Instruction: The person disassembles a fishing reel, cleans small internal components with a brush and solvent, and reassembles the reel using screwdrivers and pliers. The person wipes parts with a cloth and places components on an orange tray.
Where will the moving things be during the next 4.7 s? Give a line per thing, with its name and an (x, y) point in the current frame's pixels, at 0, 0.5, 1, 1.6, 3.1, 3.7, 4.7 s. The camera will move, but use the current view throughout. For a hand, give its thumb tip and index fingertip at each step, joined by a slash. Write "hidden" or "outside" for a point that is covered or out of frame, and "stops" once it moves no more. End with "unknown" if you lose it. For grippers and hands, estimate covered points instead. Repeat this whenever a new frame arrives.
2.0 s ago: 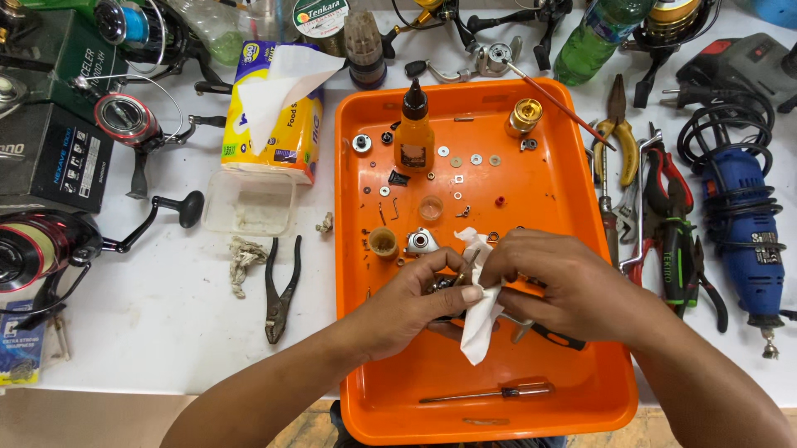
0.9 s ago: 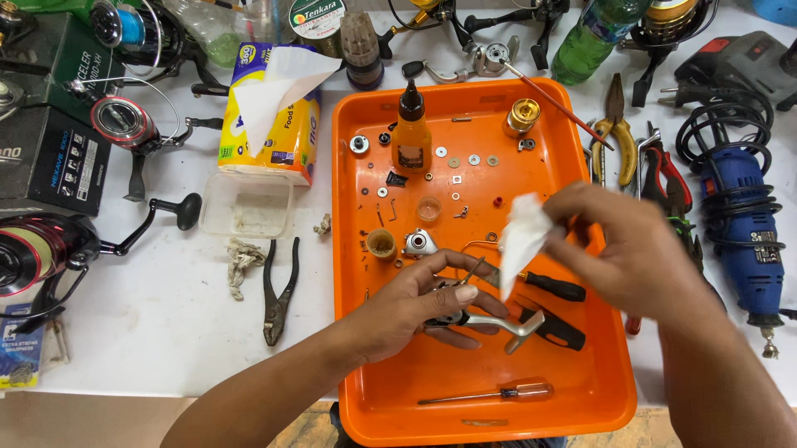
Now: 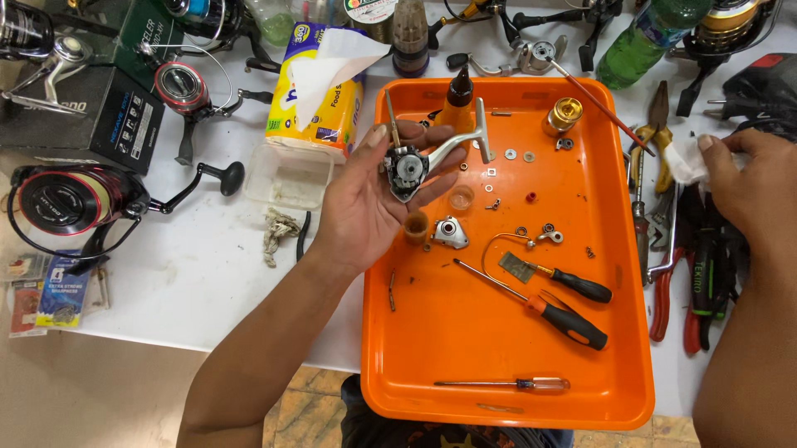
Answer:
silver fishing reel body: (411, 168) (384, 169) (368, 168) (377, 168) (459, 242) (480, 270) (464, 230)
crumpled white tissue: (687, 159) (675, 183) (664, 184) (708, 155) stops
left hand: (381, 134)/(422, 132) (346, 137)/(385, 140) (327, 132)/(373, 127) (338, 138)/(385, 131) (429, 226)/(483, 185) (470, 251)/(509, 208) (444, 219)/(480, 175)
right hand: (707, 137)/(716, 146) (681, 147)/(700, 142) (671, 144)/(683, 140) (583, 169)/(588, 166) (620, 163)/(615, 171) (546, 234)/(551, 266) (598, 199)/(594, 182)

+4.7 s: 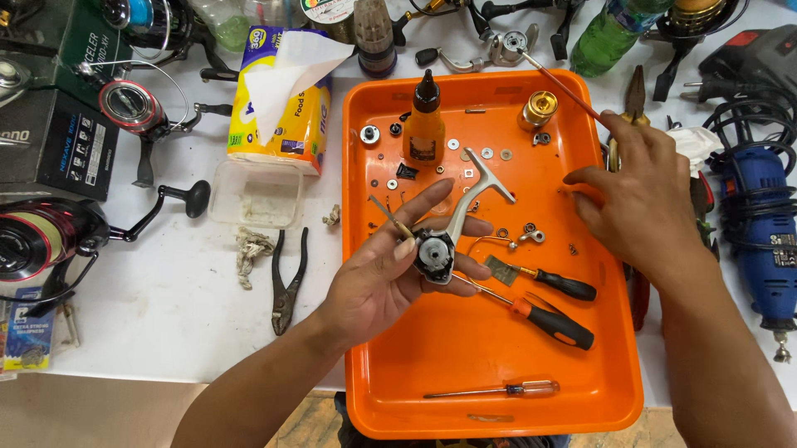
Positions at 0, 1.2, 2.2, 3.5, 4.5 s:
silver fishing reel body: (436, 250) (429, 250) (431, 248) (429, 251) (414, 243)
left hand: (412, 242)/(451, 188) (393, 242)/(441, 184) (393, 241)/(443, 185) (388, 246)/(441, 186) (363, 243)/(424, 171)
right hand: (577, 195)/(572, 178) (593, 188)/(587, 201) (587, 169)/(587, 170) (578, 183)/(565, 174) (583, 173)/(577, 153)

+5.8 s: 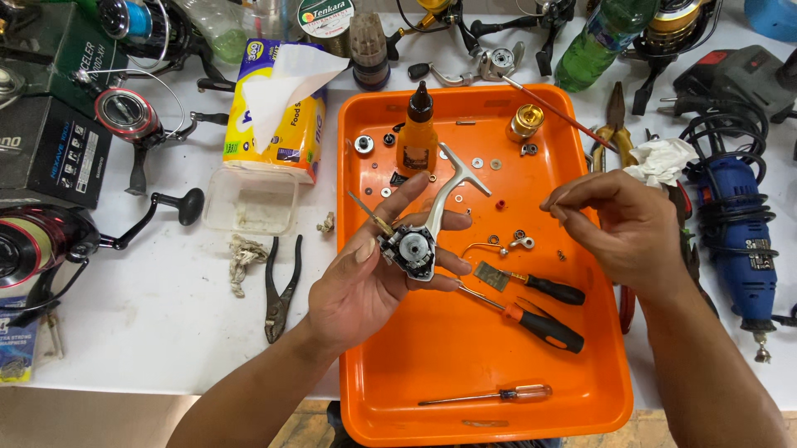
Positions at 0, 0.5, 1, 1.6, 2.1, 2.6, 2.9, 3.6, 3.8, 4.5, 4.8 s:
silver fishing reel body: (417, 248) (417, 246) (421, 250) (451, 267) (440, 266) (436, 277) (436, 277) (434, 273) (431, 272) stops
black-handled screwdriver with gold collar: (545, 287) (545, 287) (545, 287) (545, 287) (545, 287) (545, 287) (545, 287) (545, 287) (545, 287) (531, 304) (522, 308)
left hand: (372, 243)/(425, 181) (375, 243)/(426, 179) (383, 247)/(431, 186) (440, 301)/(458, 206) (465, 283)/(457, 219) (471, 291)/(462, 231) (470, 289)/(463, 228) (465, 286)/(453, 230) (463, 283)/(452, 227) (461, 288)/(452, 228) (458, 287)/(449, 228)
right hand: (556, 211)/(565, 201) (534, 266)/(548, 240) (524, 275)/(521, 268) (513, 278)/(520, 264) (492, 280)/(501, 269) (477, 297)/(482, 285) (476, 300)/(482, 286) (523, 280)/(538, 262) (528, 284)/(544, 263) (533, 311)/(528, 297) (521, 313)/(515, 301)

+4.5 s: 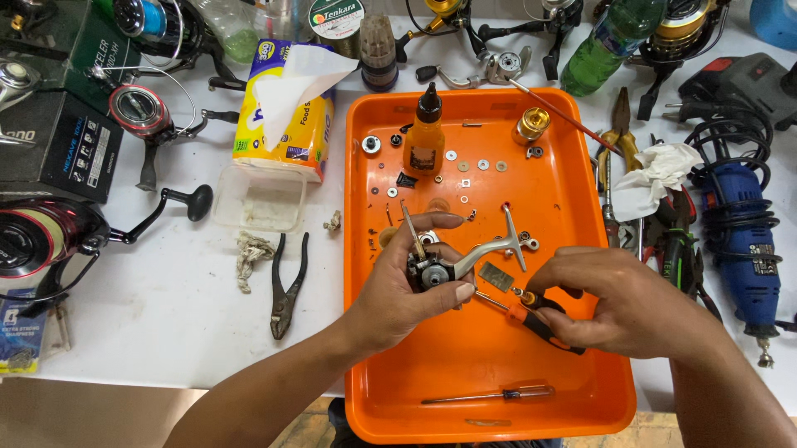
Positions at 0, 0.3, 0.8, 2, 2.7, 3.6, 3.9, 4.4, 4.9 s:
silver fishing reel body: (437, 274) (435, 274) (434, 274) (435, 272) (440, 274) (451, 268) (457, 267) (458, 265) (452, 272)
black-handled screwdriver with gold collar: (540, 302) (532, 306) (540, 294) (526, 298) (523, 298) (530, 306) (526, 310) (494, 297) (492, 313)
left hand: (468, 287)/(459, 228) (465, 287)/(457, 228) (464, 286)/(456, 229) (465, 283)/(456, 228) (470, 285)/(463, 230) (432, 260)/(461, 222) (436, 264)/(466, 213) (447, 281)/(463, 211) (420, 236)/(466, 208)
right hand: (538, 312)/(534, 298) (527, 314)/(521, 302) (532, 302)/(523, 291) (507, 314)/(513, 284) (510, 311)/(498, 284) (515, 318)/(514, 290) (519, 316)/(521, 298) (508, 312)/(507, 288) (511, 322)/(511, 300)

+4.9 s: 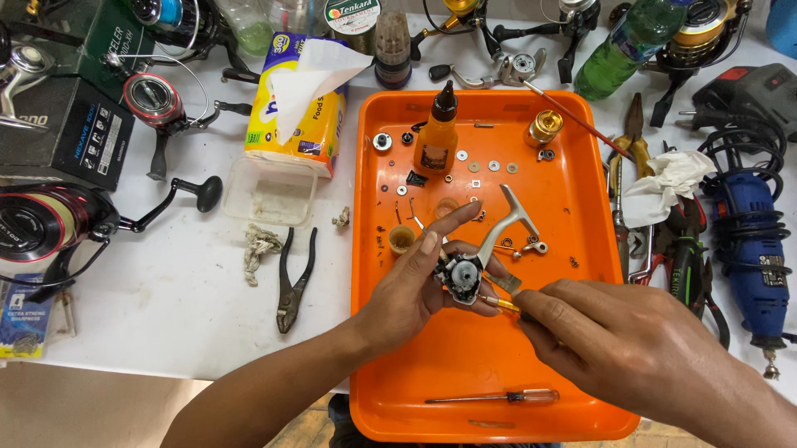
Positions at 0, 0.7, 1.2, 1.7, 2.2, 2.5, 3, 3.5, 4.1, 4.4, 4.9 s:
black-handled screwdriver with gold collar: (523, 312) (505, 314) (497, 309) (496, 298) (494, 297) (490, 297) stops
left hand: (435, 235)/(480, 209) (431, 234)/(473, 199) (431, 233)/(467, 194) (432, 234)/(462, 191) (439, 241)/(466, 195) (440, 242)/(468, 200) (437, 240)/(465, 196) (437, 238)/(458, 192) stops
right hand: (524, 324)/(525, 302) (510, 328)/(507, 308) (502, 322)/(501, 301) (504, 312)/(499, 288) (502, 308)/(497, 286) (504, 314)/(497, 289) (507, 318)/(491, 287) (490, 310)/(503, 303) (486, 308)/(513, 311) (483, 308)/(490, 282) (484, 299)/(507, 296)

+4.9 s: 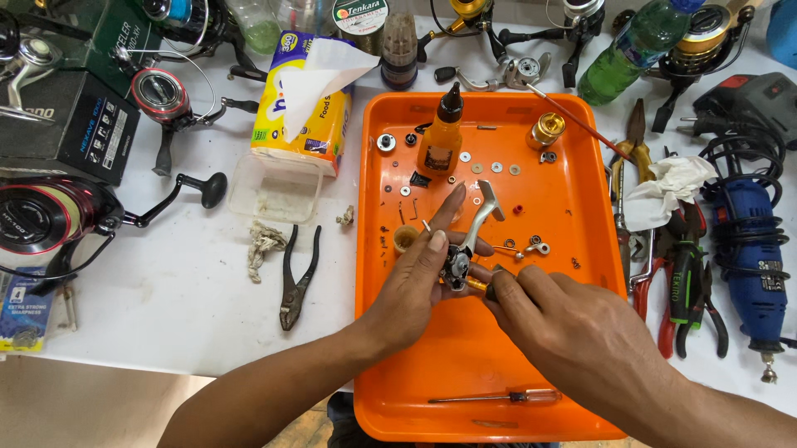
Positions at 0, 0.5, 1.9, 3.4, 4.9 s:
silver fishing reel body: (458, 264) (458, 263) (462, 270) (459, 270) (464, 291)
black-handled screwdriver with gold collar: (492, 291) (496, 291) (499, 298) (550, 284) (524, 312)
left hand: (440, 236)/(460, 193) (437, 233)/(457, 190) (440, 230)/(469, 189) (486, 277)/(483, 275) (480, 272)/(479, 273)
right hand: (489, 298)/(512, 295) (492, 297)/(518, 297) (500, 311)/(503, 282) (534, 292)/(529, 277) (502, 293)/(492, 279)

